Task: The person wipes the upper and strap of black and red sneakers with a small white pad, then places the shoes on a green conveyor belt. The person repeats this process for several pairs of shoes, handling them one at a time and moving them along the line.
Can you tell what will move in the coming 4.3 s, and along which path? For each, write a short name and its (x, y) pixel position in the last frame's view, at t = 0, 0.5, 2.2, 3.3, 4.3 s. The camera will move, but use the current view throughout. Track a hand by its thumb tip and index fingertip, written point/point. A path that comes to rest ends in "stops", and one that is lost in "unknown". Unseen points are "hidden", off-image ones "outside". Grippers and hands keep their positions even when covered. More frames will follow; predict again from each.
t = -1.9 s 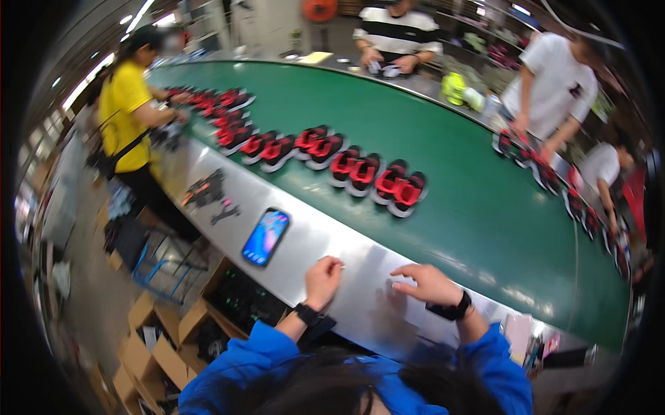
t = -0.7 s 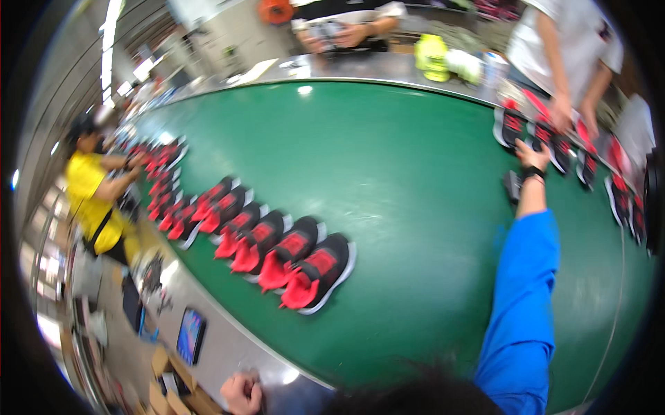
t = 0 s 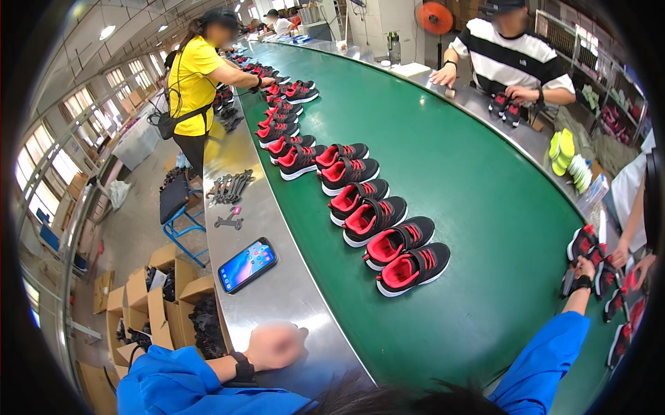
black and red sneaker: (582, 244) (429, 410) outside outside (484, 388)
black and red sneaker: (596, 258) (444, 350) (315, 406) (331, 402) (458, 372)
black and red sneaker: (512, 113) (512, 113) (512, 113) (512, 113) (454, 232)
black and red sneaker: (498, 105) (498, 105) (498, 105) (498, 105) (466, 274)
left hand: (297, 347)/(288, 345) (317, 335)/(319, 331) (283, 409)/(297, 392) (286, 400)/(306, 391) (453, 291)/(455, 273)
right hand: (580, 255)/(583, 259) (498, 375)/(500, 352) outside outside (439, 403)/(464, 395)

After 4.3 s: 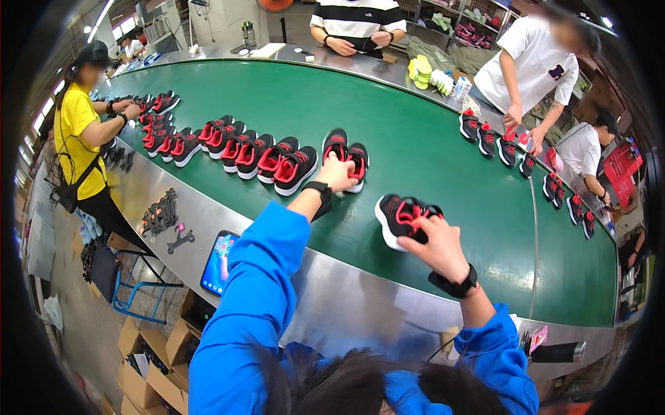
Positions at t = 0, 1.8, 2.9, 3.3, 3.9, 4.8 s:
black and red sneaker: (424, 220) (396, 202) stops
black and red sneaker: (396, 221) (371, 194) stops
black and red sneaker: (334, 149) (315, 173) stops
black and red sneaker: (356, 166) (341, 180) stops
black and red sneaker: (470, 127) (472, 129) (419, 349) (419, 343) (441, 329) (440, 339)
black and red sneaker: (486, 140) (491, 134) (392, 338) (394, 333) (410, 336) (412, 340)
left hand: (356, 184)/(350, 173) (352, 275)/(352, 275) (388, 332)/(379, 304) (383, 341)/(366, 319) (388, 351)/(395, 332) (397, 356)/(396, 334)
right hand: (402, 244)/(414, 231) (467, 139)/(479, 137) (430, 322)/(421, 302) (421, 349)/(429, 325) (443, 333)/(431, 325) (434, 348)/(448, 328)

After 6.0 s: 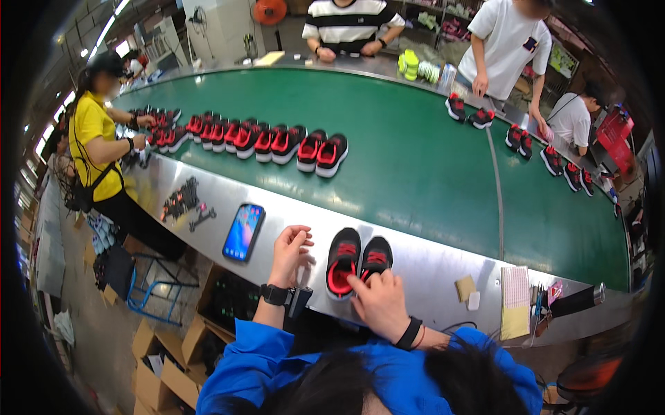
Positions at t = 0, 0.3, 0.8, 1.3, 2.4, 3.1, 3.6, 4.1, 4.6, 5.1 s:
black and red sneaker: (375, 264) (381, 257) (394, 161) (385, 168) stops
black and red sneaker: (343, 262) (351, 262) (370, 157) (355, 160) stops
left hand: (304, 233)/(308, 231) (307, 227)/(311, 228) (310, 230)/(314, 231) (311, 231)/(315, 232) (319, 235)/(322, 237) (324, 236)/(328, 237) (327, 236)/(331, 237) (330, 237)/(334, 238) stops
right hand: (356, 299)/(354, 283) (359, 286)/(363, 275) (375, 178)/(379, 168) (372, 248)/(370, 222) (363, 284)/(363, 257) unknown

